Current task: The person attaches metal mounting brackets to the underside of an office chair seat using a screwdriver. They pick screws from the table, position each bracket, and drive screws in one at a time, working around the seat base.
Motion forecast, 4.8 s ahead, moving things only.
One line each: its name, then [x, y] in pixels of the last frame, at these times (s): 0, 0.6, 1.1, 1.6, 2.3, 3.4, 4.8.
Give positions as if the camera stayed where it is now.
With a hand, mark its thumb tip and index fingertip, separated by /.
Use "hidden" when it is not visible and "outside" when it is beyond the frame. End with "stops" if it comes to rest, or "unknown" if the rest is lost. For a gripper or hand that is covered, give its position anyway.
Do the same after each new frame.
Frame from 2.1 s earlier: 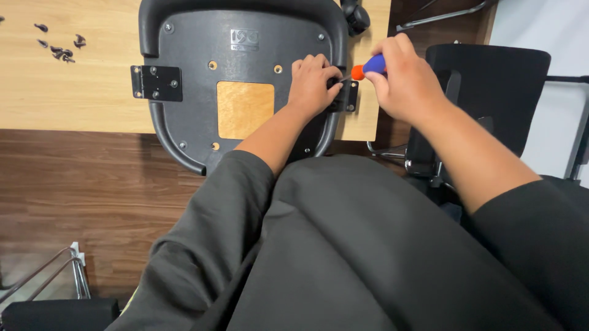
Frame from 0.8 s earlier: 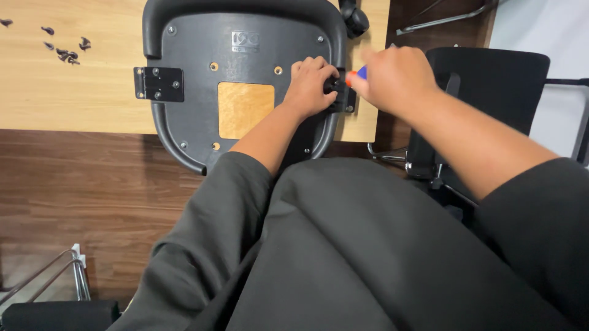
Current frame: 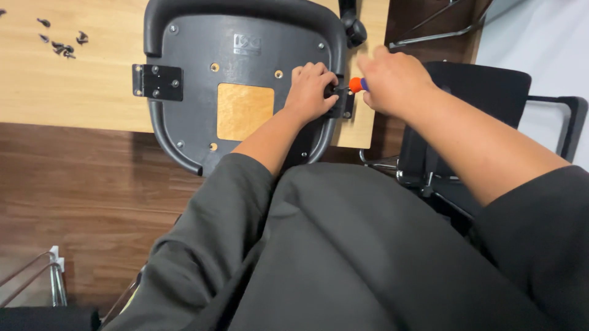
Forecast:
orange and blue screwdriver: [362, 85] [354, 74] [356, 80] [359, 75] [359, 75] [396, 94] [368, 92]
round-headed metal screw: hidden [332, 87] [333, 87] [335, 87] hidden [347, 93] [327, 100]
left hand: [336, 99]/[334, 85] [337, 94]/[335, 86] [339, 92]/[338, 85] [338, 92]/[336, 84] [331, 89]/[332, 85] [308, 81]/[316, 72] [307, 111]/[317, 61]
right hand: [367, 96]/[377, 73] [359, 85]/[359, 63] [355, 90]/[369, 67] [352, 77]/[377, 69] [355, 76]/[377, 61] [395, 92]/[411, 87] [376, 89]/[385, 84]

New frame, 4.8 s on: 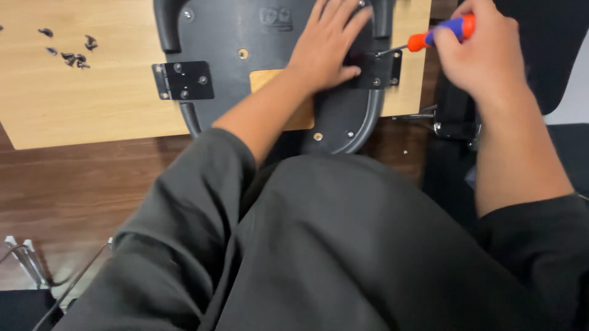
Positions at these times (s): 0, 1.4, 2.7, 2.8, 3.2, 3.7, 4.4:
orange and blue screwdriver: [432, 38] [422, 22] [423, 21] [427, 14] [423, 17] [418, 16] [424, 10]
round-headed metal screw: [378, 55] [376, 43] hidden hidden hidden hidden hidden
left hand: [356, 72]/[366, 9] [357, 88]/[366, 45] [381, 49]/[379, 40] [382, 48]/[381, 37] stops
right hand: [443, 33]/[454, 25] [421, 26]/[434, 10] [425, 4]/outside [433, 17]/outside outside outside [413, 8]/outside

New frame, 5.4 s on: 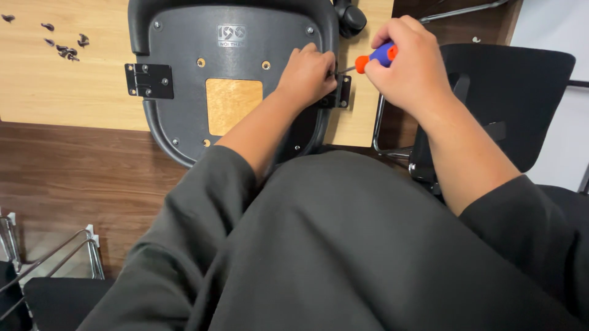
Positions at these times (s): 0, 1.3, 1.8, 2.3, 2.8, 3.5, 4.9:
orange and blue screwdriver: [371, 62] [352, 85] [345, 85] [347, 86] [331, 92] [332, 87] [343, 95]
left hand: [330, 78]/[328, 73] [322, 100]/[328, 95] [321, 97]/[325, 92] [321, 100]/[324, 94] [321, 99]/[325, 95] [326, 101]/[324, 96] [327, 108]/[324, 100]
right hand: [372, 63]/[380, 46] [352, 90]/[356, 76] [349, 89]/[349, 73] [351, 93]/[349, 78] [338, 100]/[328, 85] [330, 90]/[336, 71] [343, 83]/[377, 86]

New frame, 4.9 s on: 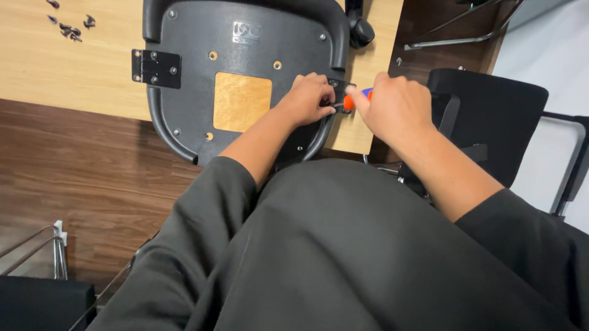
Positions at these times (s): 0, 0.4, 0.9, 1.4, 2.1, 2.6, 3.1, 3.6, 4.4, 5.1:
left hand: [332, 112]/[329, 104] [333, 111]/[330, 106] [334, 112]/[330, 107] [332, 110]/[330, 105] [333, 109]/[334, 105] [331, 110]/[333, 105] [318, 111]/[330, 102] [324, 87]/[339, 71] [360, 112]/[360, 90] [312, 110]/[322, 71]
right hand: [354, 88]/[387, 95] [349, 88]/[378, 89] [349, 90]/[374, 89] [358, 96]/[388, 90] [348, 88]/[380, 85] [360, 85]/[386, 86] [361, 101]/[388, 91] [360, 105]/[373, 85] [358, 111]/[375, 91] [369, 95]/[396, 101]

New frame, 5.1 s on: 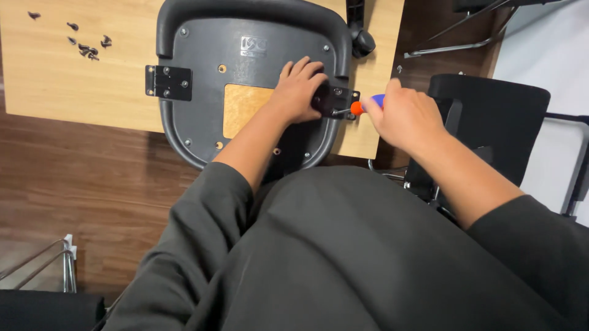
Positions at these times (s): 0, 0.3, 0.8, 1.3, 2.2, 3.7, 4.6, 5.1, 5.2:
orange and blue screwdriver: [364, 107] [363, 106] [370, 107] [382, 100] [373, 107] [375, 108] [283, 71] [176, 77] [180, 81]
round-headed metal screw: [335, 112] [337, 110] [338, 110] [347, 106] [344, 107] [348, 107] [334, 104] [325, 102] [325, 102]
left hand: [315, 117]/[325, 79] [319, 118]/[326, 81] [320, 118]/[327, 80] [322, 115]/[333, 76] [321, 112]/[330, 75] [325, 112]/[333, 75] [205, 70]/[202, 58] [80, 50]/[73, 41] [86, 47]/[75, 39]
right hand: [371, 102]/[398, 107] [368, 102]/[394, 100] [373, 107]/[402, 106] [384, 96]/[402, 85] [371, 103]/[393, 97] [378, 99]/[398, 107] [285, 68]/[305, 66] [177, 73]/[193, 74] [180, 77]/[196, 80]

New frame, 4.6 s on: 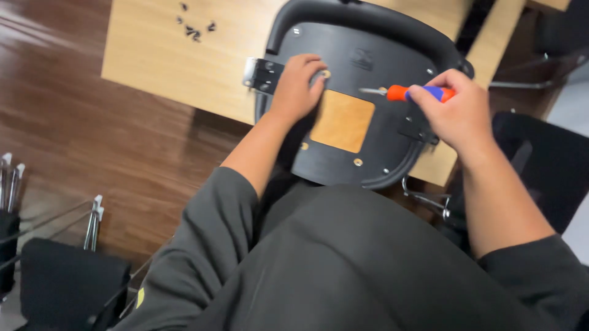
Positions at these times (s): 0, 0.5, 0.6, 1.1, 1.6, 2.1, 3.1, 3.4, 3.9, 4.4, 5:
orange and blue screwdriver: [408, 94] [300, 83] [301, 87] [307, 90] [352, 95] [491, 111] [497, 117] [494, 115] [495, 115] [491, 115] [489, 110]
small black screw: hidden [195, 32] [195, 33] [199, 37] [206, 15] [419, 89] [435, 102] [430, 103] stops
left hand: [321, 80]/[323, 68] [199, 41]/[194, 32] [202, 38]/[195, 30] [204, 41]/[197, 38] [209, 18]/[205, 16] [416, 93]/[425, 82] [433, 110]/[442, 94] [432, 110]/[439, 93] [435, 112]/[438, 99] stops
right hand: [413, 92]/[431, 92] [305, 80]/[316, 83] [306, 84]/[316, 87] [315, 88]/[322, 93] [361, 96]/[367, 100] [508, 112]/[510, 117] [503, 118]/[513, 120] [499, 120]/[511, 118] [500, 120]/[517, 110] [501, 131]/[491, 116] [494, 126]/[498, 102]

